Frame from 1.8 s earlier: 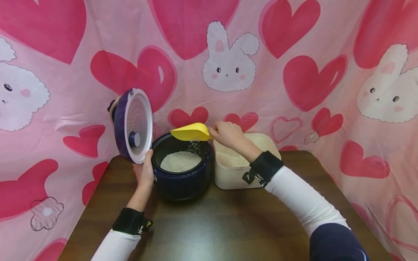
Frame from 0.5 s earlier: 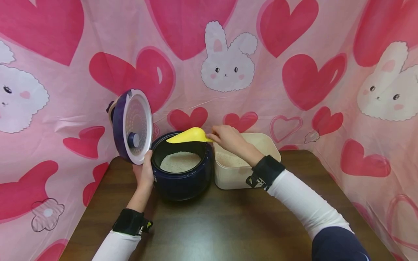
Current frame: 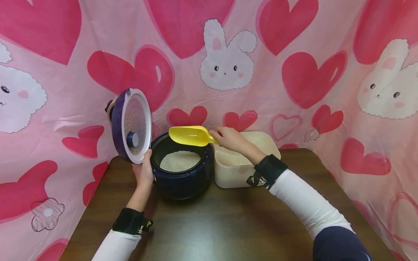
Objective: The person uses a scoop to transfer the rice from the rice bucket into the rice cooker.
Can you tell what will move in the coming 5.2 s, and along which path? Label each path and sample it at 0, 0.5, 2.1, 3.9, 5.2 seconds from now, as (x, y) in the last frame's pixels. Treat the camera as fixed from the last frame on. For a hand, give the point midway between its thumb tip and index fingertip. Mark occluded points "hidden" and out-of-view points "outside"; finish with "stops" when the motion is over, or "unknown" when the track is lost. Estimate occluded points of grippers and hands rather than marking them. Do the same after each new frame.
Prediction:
yellow plastic scoop: (193, 136) (222, 138) (270, 144) (248, 159) (244, 160)
right hand: (211, 136) (241, 139) (264, 150) (255, 158) (250, 159)

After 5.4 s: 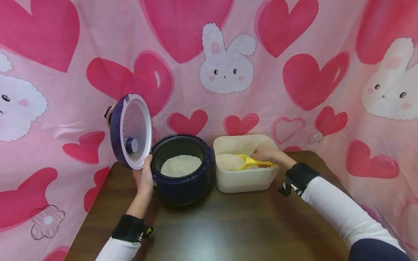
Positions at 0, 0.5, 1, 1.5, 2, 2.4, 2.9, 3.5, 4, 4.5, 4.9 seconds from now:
yellow plastic scoop: (240, 162) (240, 158) (244, 154) (250, 149) (251, 148) (250, 149) (243, 144) (214, 140) (200, 140) (198, 140) (195, 140)
right hand: (253, 161) (255, 156) (263, 154) (268, 153) (269, 153) (268, 153) (262, 149) (232, 142) (218, 141) (216, 140) (213, 139)

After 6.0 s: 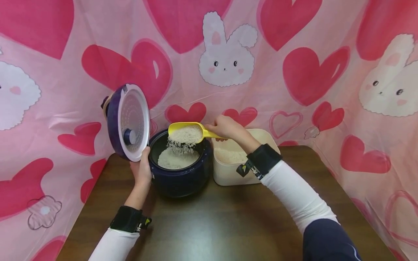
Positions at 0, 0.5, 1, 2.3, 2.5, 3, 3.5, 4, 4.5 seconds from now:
yellow plastic scoop: (191, 133) (191, 132) (191, 132) (190, 135) (191, 135) (190, 136) (203, 135) (233, 139) (243, 144)
right hand: (209, 134) (209, 135) (209, 135) (208, 136) (208, 137) (210, 138) (223, 139) (249, 143) (263, 146)

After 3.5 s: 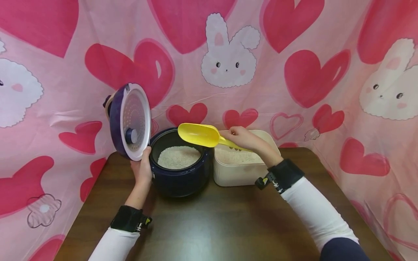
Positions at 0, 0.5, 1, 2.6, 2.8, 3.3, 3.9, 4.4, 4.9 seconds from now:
yellow plastic scoop: (204, 136) (234, 140) (244, 145) (262, 158) (263, 158) (256, 159) (247, 162) stops
right hand: (224, 139) (250, 144) (264, 148) (266, 152) (267, 154) (260, 156) (253, 162) stops

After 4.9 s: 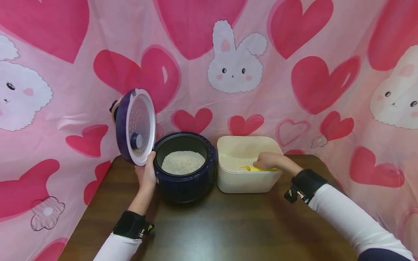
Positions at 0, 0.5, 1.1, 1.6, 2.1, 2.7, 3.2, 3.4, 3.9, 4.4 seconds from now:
yellow plastic scoop: (250, 168) (248, 165) (247, 158) (256, 151) (253, 149) (226, 140) (202, 140) (198, 142) stops
right hand: (259, 168) (262, 166) (268, 161) (275, 157) (273, 156) (244, 145) (221, 143) (218, 141) stops

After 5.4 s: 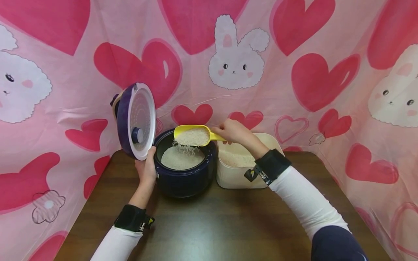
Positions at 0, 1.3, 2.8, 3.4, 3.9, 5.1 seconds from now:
yellow plastic scoop: (197, 135) (195, 132) (229, 137) (258, 145) (264, 154) hidden
right hand: (214, 136) (213, 135) (242, 142) (280, 151) (277, 154) unknown

